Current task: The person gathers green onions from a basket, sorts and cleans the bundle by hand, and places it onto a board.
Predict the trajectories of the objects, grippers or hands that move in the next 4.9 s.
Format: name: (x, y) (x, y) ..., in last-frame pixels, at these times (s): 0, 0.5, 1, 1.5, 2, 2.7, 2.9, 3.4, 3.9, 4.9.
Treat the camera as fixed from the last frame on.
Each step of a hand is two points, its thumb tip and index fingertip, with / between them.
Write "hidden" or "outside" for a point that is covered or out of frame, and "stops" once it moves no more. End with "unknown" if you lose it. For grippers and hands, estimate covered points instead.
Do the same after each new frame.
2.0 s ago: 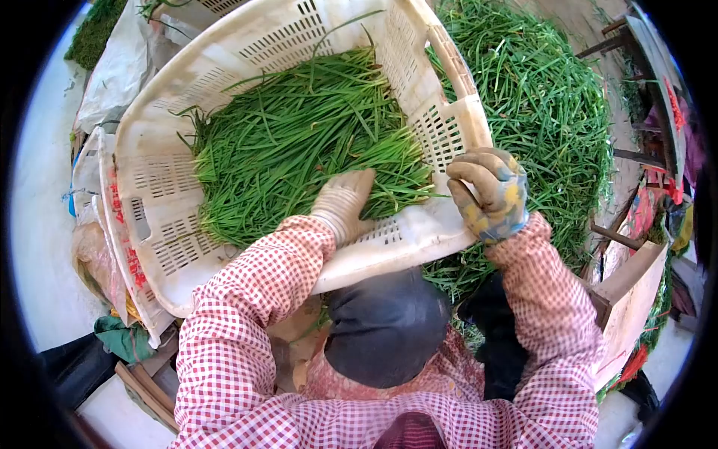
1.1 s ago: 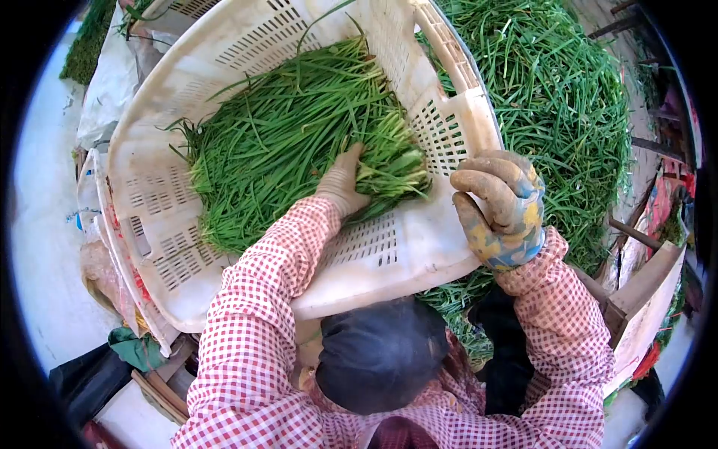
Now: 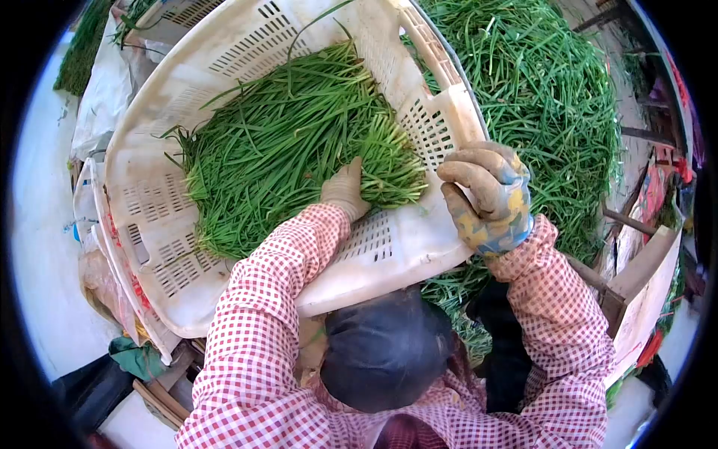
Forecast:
bundle of green onions: (361, 177) (322, 178) (319, 163) (340, 176) (325, 163) (320, 152) (362, 159) (635, 407) (615, 405) (569, 299)
left hand: (367, 203)/(356, 157) (314, 196)/(311, 159) (287, 215)/(285, 162) (292, 205)/(290, 137) (304, 173)/(281, 115) (293, 141)/(311, 122) (361, 286)/(345, 114) outside outside (552, 433)/(580, 411)
right hand: (452, 185)/(448, 171) (452, 184)/(444, 168) (336, 61)/(332, 74) (336, 93)/(330, 88) (315, 79)/(308, 88) (254, 184)/(263, 131) (264, 313)/(261, 170) unknown

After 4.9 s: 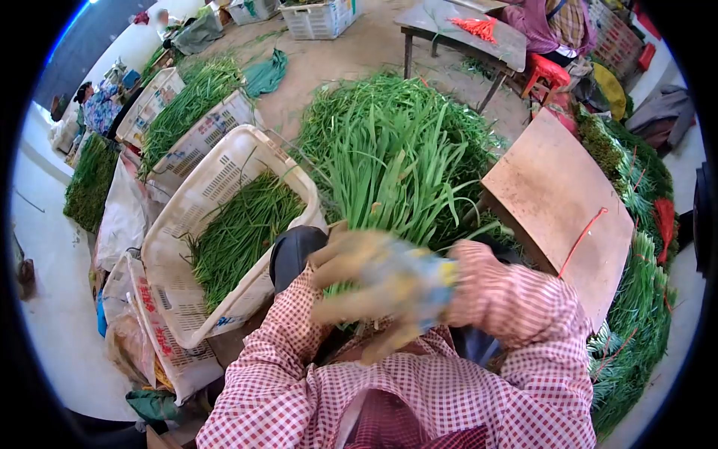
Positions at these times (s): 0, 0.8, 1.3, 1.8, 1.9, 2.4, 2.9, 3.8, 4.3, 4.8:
bundle of green onions: (381, 202) (579, 65) (584, 100) (513, 93) (495, 101) (444, 109) (355, 203) (368, 277) stops
left hand: (342, 220)/(379, 214) (567, 160)/(575, 128) (570, 122)/(581, 127) (518, 123)/(523, 137) (489, 121)/(499, 140) (384, 197)/(396, 209) (355, 211)/(382, 205) (354, 343)/(369, 310) (366, 331)/(381, 301) (355, 331)/(367, 306)
right hand: (364, 350)/(323, 302) (581, 109)/(594, 77) (583, 135)/(571, 116) (537, 129)/(509, 114) (506, 135)/(483, 118) (438, 133)/(429, 127) (364, 286)/(351, 261) (451, 191)/(443, 200) (389, 277)/(388, 248) (425, 171)/(424, 169)

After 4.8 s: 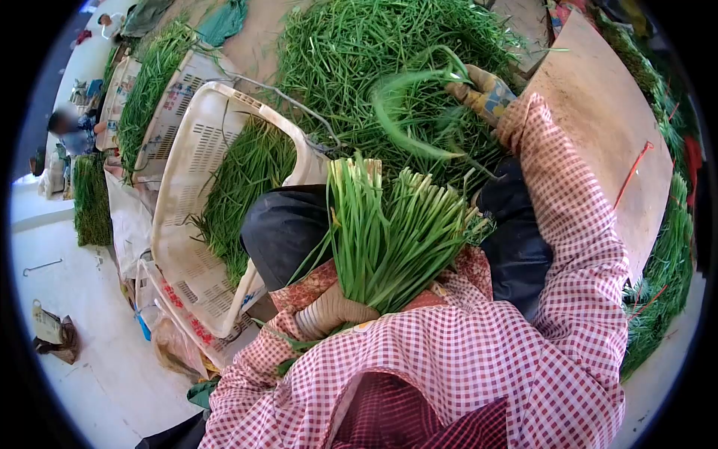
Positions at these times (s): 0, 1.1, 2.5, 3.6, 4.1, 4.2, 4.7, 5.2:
bundle of green onions: (387, 241) (386, 238) (403, 255) (404, 266) (373, 250) (373, 252) (368, 253) (385, 246)
left hand: (379, 320)/(390, 278) (396, 303)/(401, 255) (407, 323)/(416, 265) (385, 340)/(393, 292) (374, 324)/(372, 294) (372, 325)/(370, 293) (361, 300)/(371, 278) (377, 319)/(374, 279)
right hand: (441, 91)/(439, 86) (375, 199)/(404, 168) (421, 123)/(418, 115) (419, 162)/(398, 160) (468, 195)/(464, 184) (461, 186)/(463, 174) (424, 230)/(427, 205) (479, 83)/(479, 68)

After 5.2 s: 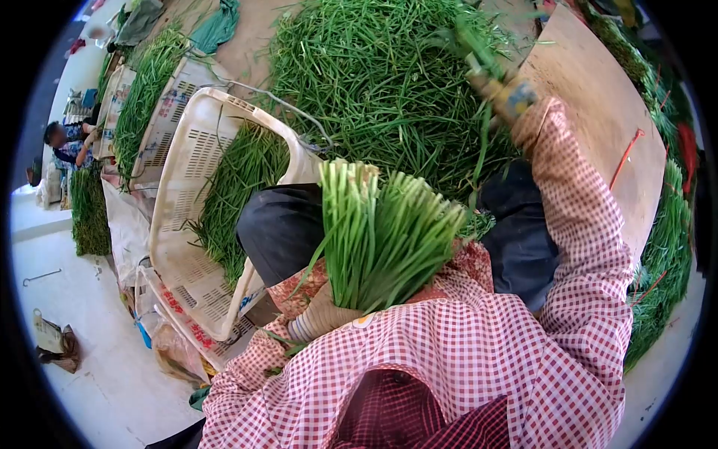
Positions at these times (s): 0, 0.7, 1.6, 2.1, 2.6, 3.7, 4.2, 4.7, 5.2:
bundle of green onions: (379, 241) (379, 241) (385, 254) (386, 239) (364, 244) (342, 246) (308, 259) (417, 246) (427, 258)
left hand: (374, 314)/(370, 275) (379, 302)/(374, 260) (387, 285)/(391, 261) (376, 291)/(380, 266) (370, 307)/(373, 285) (354, 320)/(360, 284) (330, 337)/(331, 292) (375, 309)/(367, 257) (386, 327)/(403, 259)
right hand: (465, 78)/(465, 64) (379, 181)/(382, 168) (362, 221)/(345, 187) (413, 185)/(407, 169) (416, 180)/(424, 183) (415, 163)/(402, 165) (488, 96)/(492, 90) (460, 143)/(396, 159) (479, 139)/(425, 135)

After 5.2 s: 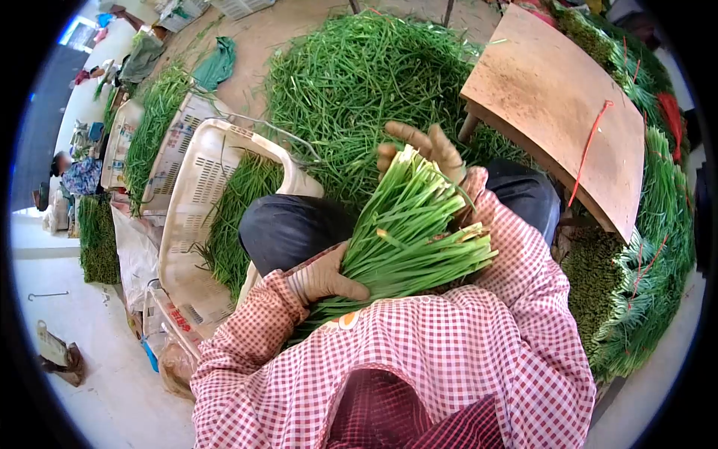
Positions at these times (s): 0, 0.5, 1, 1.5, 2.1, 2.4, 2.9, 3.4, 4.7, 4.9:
bundle of green onions: (404, 238) (394, 228) (388, 226) (373, 237) (382, 225) (383, 228) (388, 225) (396, 225) (356, 225) (355, 227)
left hand: (370, 301)/(386, 245) (379, 291)/(367, 236) (374, 284)/(366, 235) (374, 276)/(368, 231) (373, 289)/(347, 238) (373, 289)/(349, 237) (379, 280)/(355, 241) (383, 285)/(366, 244) (352, 278)/(350, 247) (355, 282)/(343, 244)
right hand: (430, 125)/(386, 131) (425, 88)/(419, 82) (382, 138)/(380, 126) (389, 182)/(374, 177) (417, 124)/(414, 129) (395, 169)/(386, 165) (377, 170)/(375, 158) (415, 106)/(414, 100) (404, 193)/(416, 175) (398, 197)/(407, 179)

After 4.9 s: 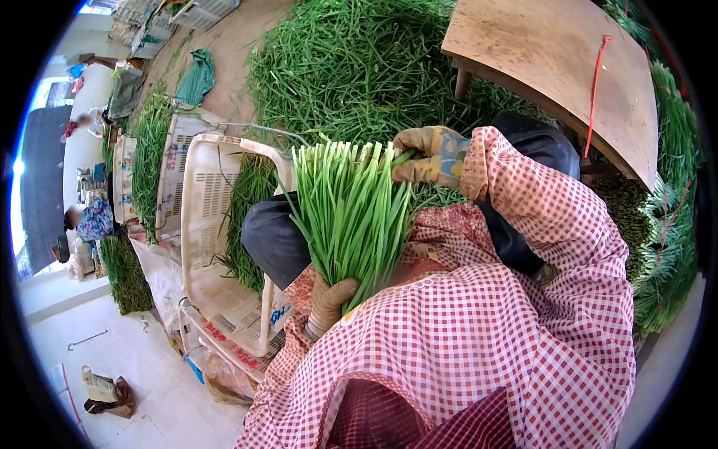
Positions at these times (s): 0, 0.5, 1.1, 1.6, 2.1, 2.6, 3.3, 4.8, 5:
bundle of green onions: (350, 222) (353, 217) (364, 213) (366, 212) (373, 209) (342, 213) (341, 215) (428, 198) (390, 188)
left hand: (356, 282)/(344, 240) (363, 283)/(341, 242) (374, 277)/(343, 235) (376, 274)/(348, 235) (376, 272)/(350, 230) (353, 276)/(335, 238) (343, 276)/(336, 239) (448, 254)/(406, 141) (411, 216)/(352, 126)
right hand: (391, 180)/(399, 157) (412, 56)/(408, 44) (405, 126)/(406, 121) (411, 166)/(389, 179) (374, 118)/(376, 106) (428, 53)/(426, 47) (423, 125)/(426, 122) (390, 108)/(381, 117) (377, 105)/(362, 120)

